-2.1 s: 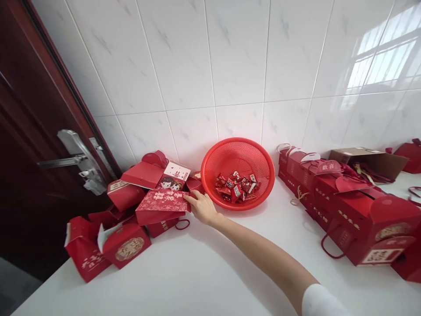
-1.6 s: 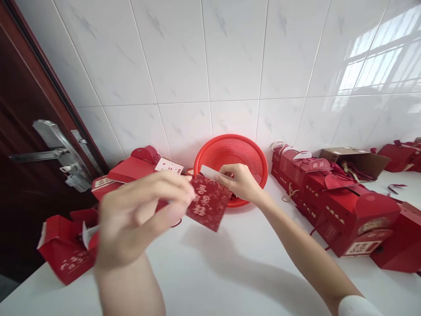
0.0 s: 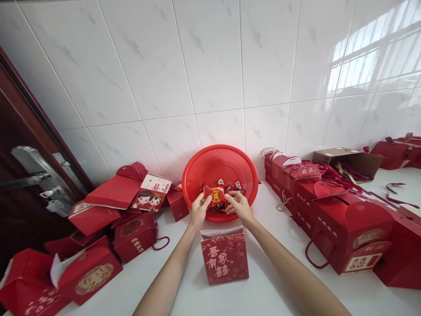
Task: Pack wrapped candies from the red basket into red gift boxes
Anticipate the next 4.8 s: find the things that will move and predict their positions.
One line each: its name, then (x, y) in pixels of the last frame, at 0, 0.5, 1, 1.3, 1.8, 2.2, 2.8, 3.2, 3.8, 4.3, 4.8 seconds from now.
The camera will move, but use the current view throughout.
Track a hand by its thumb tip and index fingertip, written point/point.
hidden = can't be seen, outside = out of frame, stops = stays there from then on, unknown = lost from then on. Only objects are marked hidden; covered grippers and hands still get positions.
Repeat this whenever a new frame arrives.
red snack packet with yellow emblem: (216, 196) (224, 225) (232, 224) (234, 230) (234, 228) (234, 226) (234, 226) (235, 225) (236, 225) (237, 221) (243, 207)
bunch of red and white wrapped candies: hidden hidden hidden hidden hidden hidden (234, 193) (229, 189) (225, 217) (221, 213) (219, 208)
left hand: (213, 195)/(214, 191) (208, 210)/(215, 205) (217, 198)/(217, 199) (210, 195)/(210, 192) (228, 202)/(228, 202) (230, 201)/(233, 196) (231, 199)/(237, 190) (236, 189)/(231, 188) (226, 210)/(227, 207) (225, 216)/(218, 204) (220, 210)/(219, 205)
right hand: (225, 194)/(228, 195) (230, 219)/(232, 226) (235, 211)/(228, 215) (233, 213)/(228, 220) (233, 228)/(229, 222) (229, 226)/(228, 224) (230, 226)/(228, 223) (230, 221)/(228, 220) (232, 222)/(226, 216) (229, 219)/(228, 214) (229, 215)/(231, 202)

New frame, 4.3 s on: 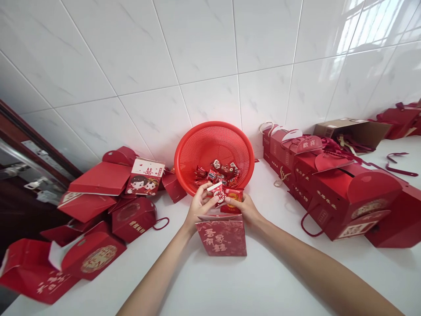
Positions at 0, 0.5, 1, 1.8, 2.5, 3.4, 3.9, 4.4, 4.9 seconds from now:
red floral gift box: (222, 236) (222, 236) (224, 232) (233, 234) (236, 240) (237, 239) (236, 240) (238, 242) (234, 245)
red snack packet with yellow emblem: (232, 200) (236, 187) (262, 169) (247, 183) (241, 204) (249, 212) (244, 217) (254, 231) (254, 240)
bunch of red and white wrapped candies: (216, 193) (211, 189) (229, 179) (222, 196) (224, 225) (230, 226) (228, 230) hidden hidden
left hand: (220, 196)/(213, 185) (212, 191)/(212, 185) (207, 218)/(209, 218) (220, 220)/(226, 208) (219, 245)/(235, 215) (218, 244)/(234, 209) (218, 243)/(235, 213) (220, 241)/(234, 215) (220, 182)/(229, 181)
right hand: (224, 199)/(223, 193) (221, 196)/(224, 182) (244, 180)/(249, 161) (235, 196)/(233, 182) (237, 219)/(233, 211) (256, 214)/(245, 217) (245, 226)/(232, 223) (257, 236)/(244, 237) (263, 245)/(248, 248)

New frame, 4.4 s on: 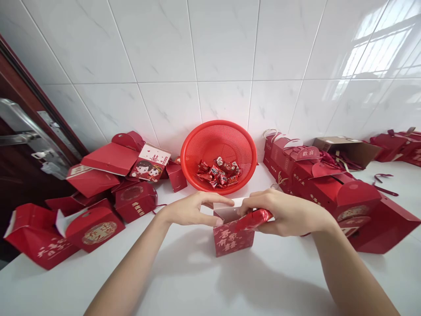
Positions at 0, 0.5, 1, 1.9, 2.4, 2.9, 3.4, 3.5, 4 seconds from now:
red snack packet with yellow emblem: (254, 219) (253, 226) (251, 227) (248, 225) (249, 226) (252, 227) (255, 232) stops
left hand: (221, 225)/(235, 205) (222, 178)/(229, 178) (219, 170)/(229, 173) (224, 178)/(224, 175) (224, 179)/(226, 178) (223, 177)/(227, 179) (229, 179)/(231, 178) (228, 177)/(230, 177) (222, 177)/(226, 179)
right hand: (256, 223)/(244, 222) (260, 231)/(247, 232) (258, 231)/(251, 232) (254, 228)/(252, 230) (254, 229)/(253, 230) (259, 232)/(257, 234) (262, 239)/(259, 238) (264, 239)/(260, 238) (263, 238)/(257, 239)

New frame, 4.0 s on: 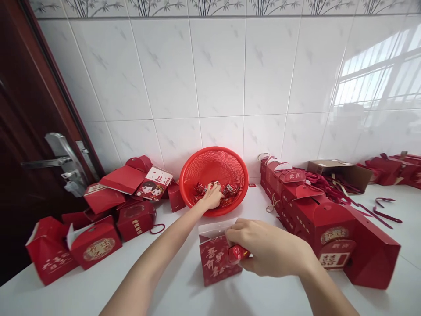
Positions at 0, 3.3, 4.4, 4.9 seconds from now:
red floral gift box: (219, 258) (218, 236) (213, 240) (215, 241)
red snack packet with yellow emblem: (237, 254) hidden (213, 219) (221, 223)
left hand: (218, 198)/(223, 200) (214, 231)/(223, 213) (212, 233)/(221, 218) (212, 235)/(225, 209)

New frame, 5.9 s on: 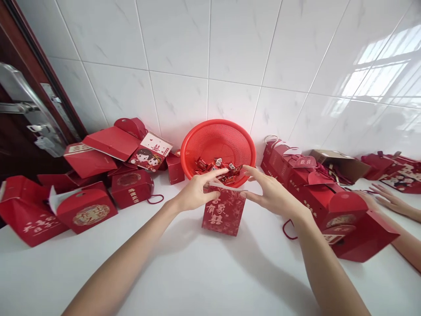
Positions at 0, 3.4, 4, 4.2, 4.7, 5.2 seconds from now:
red floral gift box: (224, 211) hidden outside stops
red gift box with bride and groom: (28, 211) outside (211, 223) (222, 216) (217, 222) (216, 223)
left hand: (220, 193)/(229, 170) (9, 197)/outside (222, 184)/(204, 188) (226, 188)/(208, 191) (218, 174)/(212, 185) (207, 174)/(215, 168)
right hand: (241, 190)/(238, 168) (238, 268)/(233, 277) (240, 207)/(233, 198) (238, 208)/(236, 201) (233, 221)/(229, 207) (249, 206)/(237, 207)

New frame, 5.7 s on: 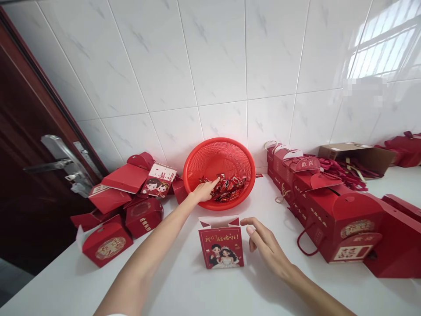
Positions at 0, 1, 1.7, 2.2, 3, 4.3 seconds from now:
red and yellow wrapped candy: hidden hidden (226, 173) (223, 174) (235, 173) (235, 180)
left hand: (209, 197)/(219, 178) (217, 181)/(218, 177) (213, 178)/(213, 176) (214, 187)/(216, 176) (205, 181)/(206, 180) (224, 196)/(224, 199)
right hand: (248, 225)/(240, 227) (218, 185)/(220, 180) (227, 167)/(227, 166) (223, 166)/(226, 169) (231, 163)/(233, 167) (237, 178)/(240, 182)

